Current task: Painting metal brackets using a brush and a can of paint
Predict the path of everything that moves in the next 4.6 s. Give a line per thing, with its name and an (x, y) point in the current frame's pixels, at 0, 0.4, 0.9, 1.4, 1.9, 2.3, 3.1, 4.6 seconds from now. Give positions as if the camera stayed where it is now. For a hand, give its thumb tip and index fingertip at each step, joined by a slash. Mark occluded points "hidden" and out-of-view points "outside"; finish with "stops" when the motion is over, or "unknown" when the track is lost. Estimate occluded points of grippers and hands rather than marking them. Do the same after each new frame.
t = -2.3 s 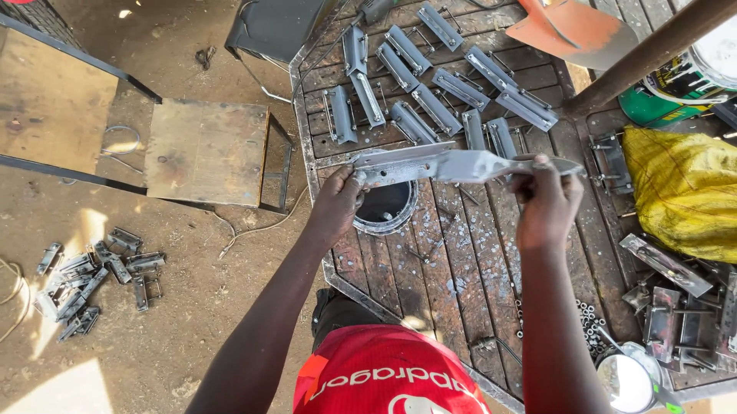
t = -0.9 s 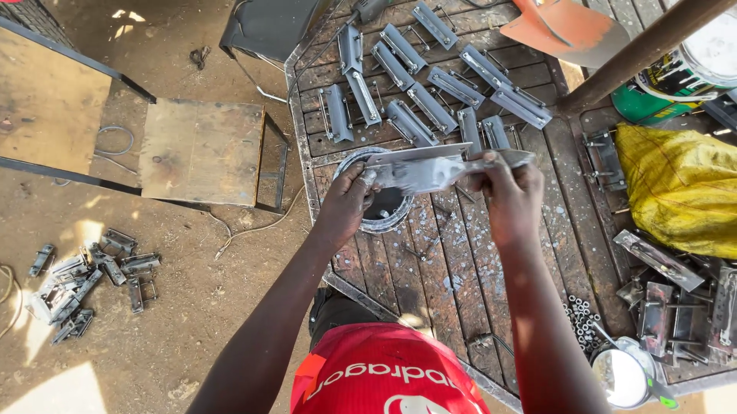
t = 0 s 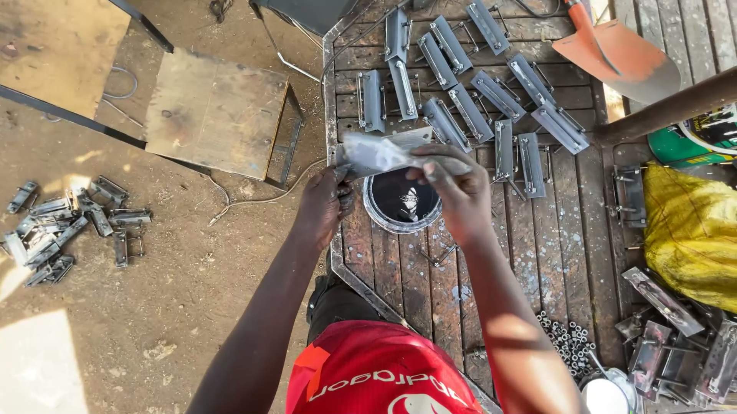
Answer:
grey metal angle bracket: (386, 149) (365, 147) (347, 146) (355, 156) (400, 174) (407, 171) (415, 165) (432, 169)
paint brush: (405, 159) (491, 149) (397, 178) (436, 176) (473, 177) (450, 174) (469, 170) (477, 176)
left hand: (344, 170)/(353, 180) (327, 166)/(335, 176) (312, 163)/(318, 172) (318, 169)/(328, 176) (364, 181)/(369, 190) (377, 178)/(385, 186) (387, 172)/(391, 179) (397, 173)/(401, 182)
right hand: (426, 166)/(415, 157) (506, 154)/(497, 146) (400, 180)/(400, 171) (447, 174)/(444, 171) (499, 183)/(487, 174) (473, 182)/(462, 170) (493, 173)/(483, 164) (504, 180)/(494, 169)

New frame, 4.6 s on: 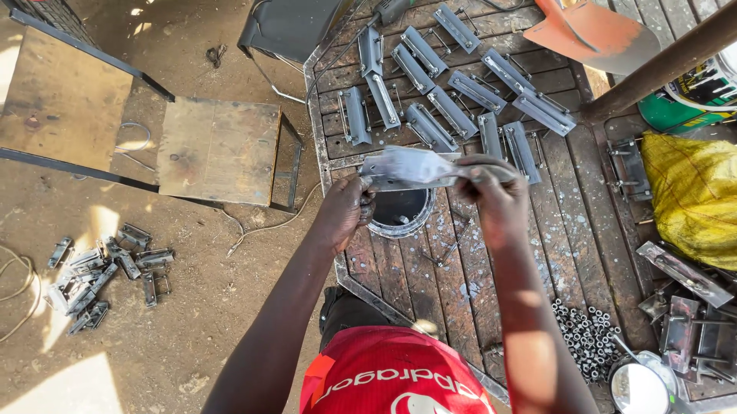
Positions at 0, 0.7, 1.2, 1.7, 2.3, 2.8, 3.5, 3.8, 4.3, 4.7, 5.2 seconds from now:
grey metal angle bracket: (403, 171) (412, 181) (408, 179) (397, 202) (403, 194) (408, 191) (402, 168) (417, 177) (422, 185) (414, 206) (416, 220)
paint brush: (447, 171) (455, 175) (478, 179) (520, 178) (512, 193) (509, 202) (506, 230) (498, 227) (494, 212) (467, 196) (485, 207)
left hand: (371, 180)/(376, 187) (370, 185)/(376, 189) (368, 182)/(376, 186) (356, 206)/(364, 194) (355, 201)/(361, 193) (356, 191)/(360, 193) (362, 186)/(369, 197) (388, 189)/(393, 196) (406, 192)/(413, 203) (405, 187)/(397, 188) (410, 204)/(410, 202)
right hand: (472, 171)/(463, 162) (483, 164)/(474, 164) (511, 172)/(499, 173) (554, 173)/(544, 173) (543, 194)/(534, 194) (537, 200)/(534, 204) (519, 218)/(506, 220) (432, 225)/(428, 210) (416, 213)/(421, 204) (429, 198)/(432, 193) (423, 216)/(423, 207)

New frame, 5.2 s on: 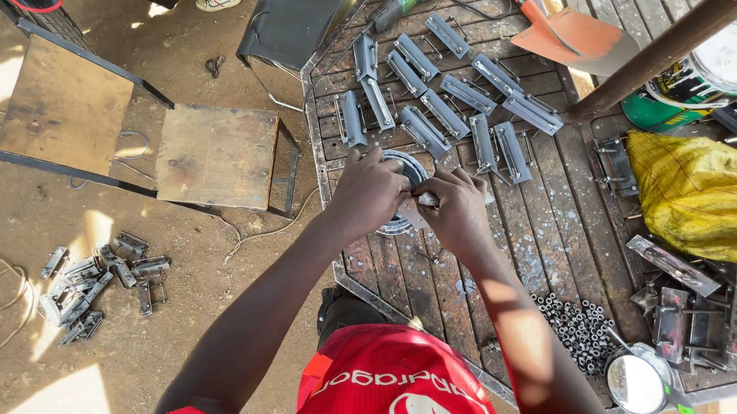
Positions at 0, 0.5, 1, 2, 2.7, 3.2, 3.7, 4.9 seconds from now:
grey metal angle bracket: (412, 209) (399, 204) (398, 205) (394, 198) (416, 236) (382, 179) (370, 174) (415, 163)
paint brush: (478, 194) (482, 184) (434, 198) (519, 200) (537, 210) (464, 204) (419, 178) (414, 173)
left hand: (406, 193)/(406, 191) (369, 190)/(374, 193) (370, 187)/(374, 191) (351, 185)/(355, 192) (370, 233)/(365, 239) (354, 207)/(355, 206) (345, 204)/(346, 200) (383, 198)/(388, 195)
right hand: (418, 205)/(418, 196) (529, 159)/(493, 178) (466, 176)/(451, 194) (550, 185)/(540, 200) (555, 216)/(550, 217) (465, 225)/(463, 211) (420, 203)/(431, 183) (465, 210)/(465, 211)

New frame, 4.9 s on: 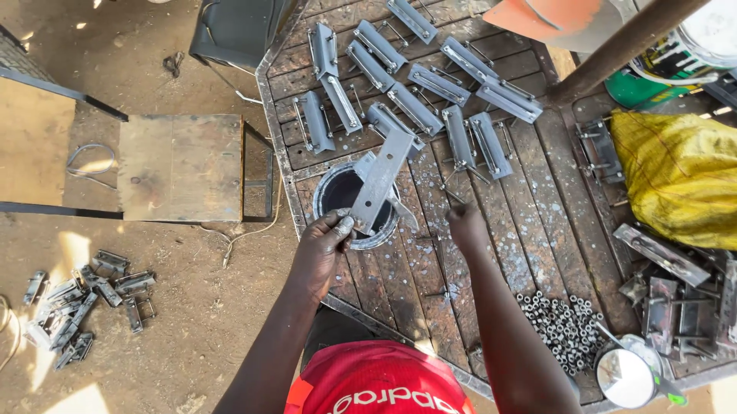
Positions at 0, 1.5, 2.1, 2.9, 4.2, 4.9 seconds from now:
grey metal angle bracket: (381, 179) (401, 194) (394, 207) (390, 209) (383, 217) (409, 213)
metal strip with two bolts: (450, 181) (450, 217) (428, 221) (423, 220) (408, 216) (406, 214)
left hand: (349, 221)/(354, 217) (371, 244)/(378, 246) (363, 252)/(368, 249) (352, 250)/(359, 247) (351, 254)/(357, 250) (363, 249)/(371, 249)
right hand: (445, 214)/(446, 214) (456, 228)/(448, 220) (431, 229)/(423, 224) (423, 229)/(417, 227) (417, 226)/(435, 232) (458, 208)/(481, 218)

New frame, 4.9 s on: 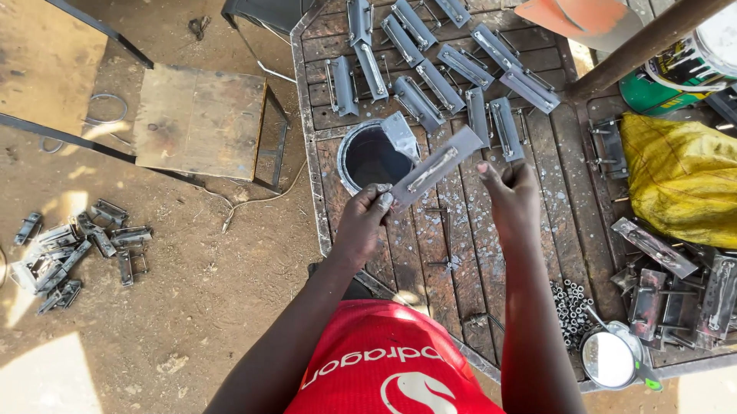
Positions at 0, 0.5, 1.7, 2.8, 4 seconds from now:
grey metal angle bracket: (436, 167) (421, 174) (448, 171) (485, 181) (441, 151)
metal strip with two bolts: (433, 168) (415, 166) (443, 155) (490, 175) hidden
metal strip with two bolts: (447, 236) (443, 237) hidden hidden (482, 208)
left hand: (388, 196)/(395, 197) (383, 199)/(386, 198) (400, 178)/(403, 183) (472, 184)/(455, 205) (454, 171)/(408, 159)
right hand: (484, 166)/(503, 180) (442, 250)/(448, 254) (447, 201)/(452, 175) (479, 199)/(467, 202) (447, 213)/(440, 214)

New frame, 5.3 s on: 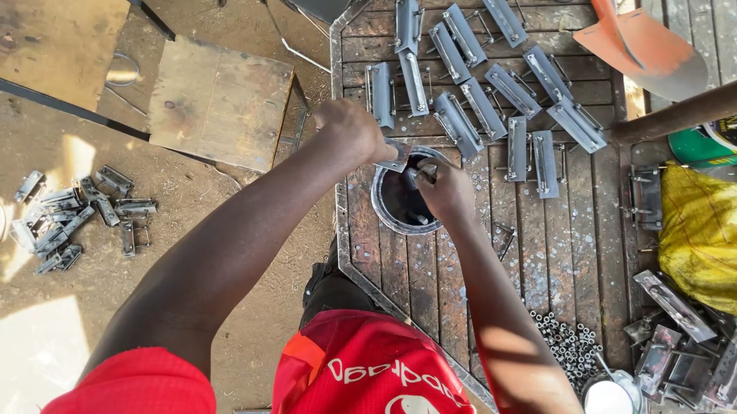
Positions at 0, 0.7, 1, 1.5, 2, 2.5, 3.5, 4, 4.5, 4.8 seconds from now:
grey metal angle bracket: (380, 149) (392, 158) (399, 164) (409, 163) (406, 161) (362, 150) (401, 170) (406, 169) (404, 168) (401, 164)
paint brush: (420, 174) (479, 184) (524, 192) (556, 212) (550, 230) (425, 201) (528, 221) (557, 239) (561, 238) (565, 247)
left hand: (404, 148)/(345, 135) (412, 155)/(362, 139) (426, 164)/(378, 140) (439, 174)/(392, 140) (436, 167)/(386, 140) (386, 157)/(335, 126) (393, 144)/(381, 149) (422, 164)/(394, 140) (426, 156)/(396, 139) (420, 162)/(395, 148)
right hand: (421, 175)/(421, 169) (489, 192)/(484, 189) (507, 193)/(506, 184) (498, 198)/(499, 185) (496, 210)/(497, 198) (413, 198)/(408, 188) (516, 210)/(510, 198) (521, 216)/(517, 204) (506, 210)/(502, 201) (513, 219)/(510, 207)

